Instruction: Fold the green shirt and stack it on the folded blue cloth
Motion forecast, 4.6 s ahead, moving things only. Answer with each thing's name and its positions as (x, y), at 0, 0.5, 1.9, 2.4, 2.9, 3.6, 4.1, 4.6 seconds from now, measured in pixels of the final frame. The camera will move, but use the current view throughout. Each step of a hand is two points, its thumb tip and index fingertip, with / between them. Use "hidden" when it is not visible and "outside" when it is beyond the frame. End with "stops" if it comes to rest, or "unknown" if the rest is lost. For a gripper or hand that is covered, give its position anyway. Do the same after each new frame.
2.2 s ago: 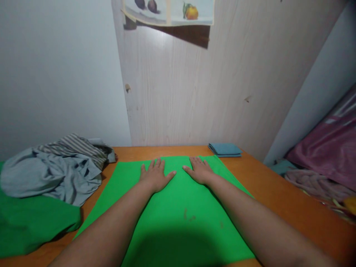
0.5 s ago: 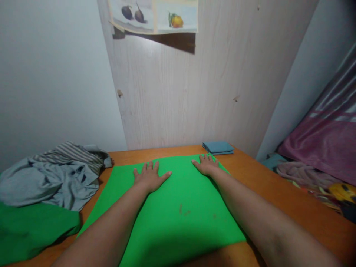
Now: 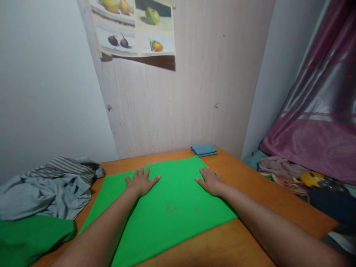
green shirt with white lettering: (159, 199) (159, 199) (178, 203) (184, 184) (174, 176) (154, 149) (167, 214) (167, 221)
left hand: (159, 176)/(148, 168) (168, 178)/(164, 173) (206, 133)/(206, 136) (158, 93)/(156, 91) (96, 97)/(94, 97) (60, 134)/(53, 138) outside/(66, 262) outside
right hand: (195, 176)/(200, 168) (226, 183)/(223, 184) (175, 233)/(169, 212) (206, 234)/(196, 215) (234, 177)/(226, 168) (222, 140)/(216, 134) (239, 210)/(227, 202) (258, 220)/(245, 213)

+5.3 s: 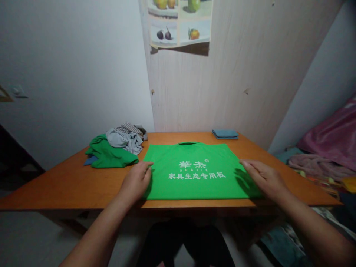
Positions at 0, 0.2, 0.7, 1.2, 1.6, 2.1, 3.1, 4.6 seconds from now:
left hand: (152, 169)/(155, 165) (166, 179)/(166, 170) (162, 186)/(161, 172) (182, 162)/(178, 162) (185, 162)/(181, 154) (185, 162)/(184, 155) (186, 163)/(184, 156) unknown
right hand: (245, 166)/(239, 164) (221, 169)/(220, 161) (221, 179)/(223, 168) (221, 179)/(224, 168) (221, 180)/(224, 168) (205, 161)/(206, 155) (187, 151)/(192, 146) (176, 154)/(178, 147)

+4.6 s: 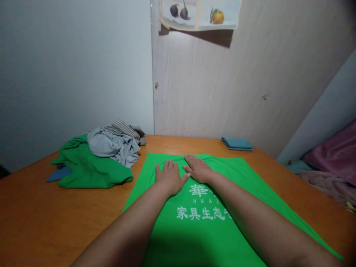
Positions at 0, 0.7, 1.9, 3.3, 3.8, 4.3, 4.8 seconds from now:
right hand: (183, 167)/(185, 157) (191, 156)/(197, 149) (203, 155)/(208, 151) (185, 166)/(184, 157) unknown

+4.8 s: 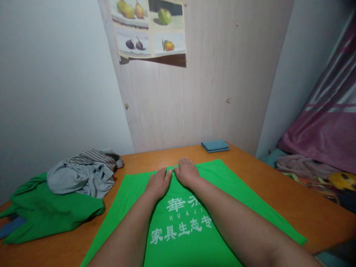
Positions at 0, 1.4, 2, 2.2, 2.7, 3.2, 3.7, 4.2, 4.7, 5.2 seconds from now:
left hand: (171, 172)/(169, 172) (177, 180)/(166, 171) (176, 180)/(165, 170) unknown

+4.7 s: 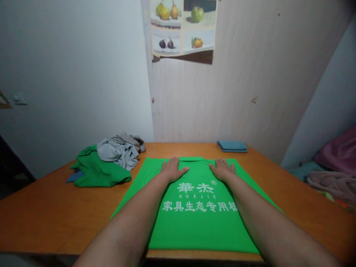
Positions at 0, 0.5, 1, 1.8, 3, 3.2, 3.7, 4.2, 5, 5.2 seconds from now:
green shirt with white lettering: (194, 194) (194, 194) (194, 194) (194, 196) (190, 178) stops
left hand: (186, 169)/(179, 160) (162, 173)/(161, 169) (135, 218)/(137, 213) (129, 230)/(132, 225) (144, 158)/(140, 161) (149, 163)/(145, 165) (150, 162)/(146, 166) (149, 166)/(146, 165) (162, 173)/(162, 165) (162, 177)/(161, 166)
right hand: (210, 164)/(216, 160) (211, 163)/(216, 160) (242, 184)/(239, 180) (286, 238)/(273, 227) (244, 157)/(244, 158) (235, 159)/(237, 161) (239, 162)/(238, 160) (236, 163)/(236, 162) (209, 169)/(212, 163) (211, 170)/(215, 163)

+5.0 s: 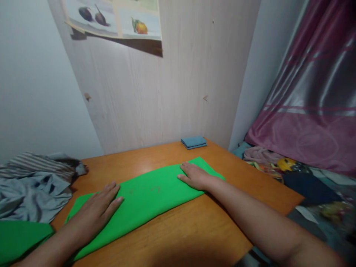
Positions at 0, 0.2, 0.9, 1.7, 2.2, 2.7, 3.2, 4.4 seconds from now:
left hand: (118, 201)/(118, 187) (119, 205)/(116, 189) (125, 204)/(120, 188) (120, 201)/(114, 189) (165, 182)/(162, 170) (171, 187)/(162, 174) (169, 187)/(163, 175) unknown
right hand: (177, 176)/(179, 166) (179, 176)/(182, 165) (189, 170)/(193, 161) (181, 178)/(183, 167) (179, 178)/(181, 166) (180, 178)/(182, 166) (165, 184)/(166, 170) (166, 188)/(167, 173)

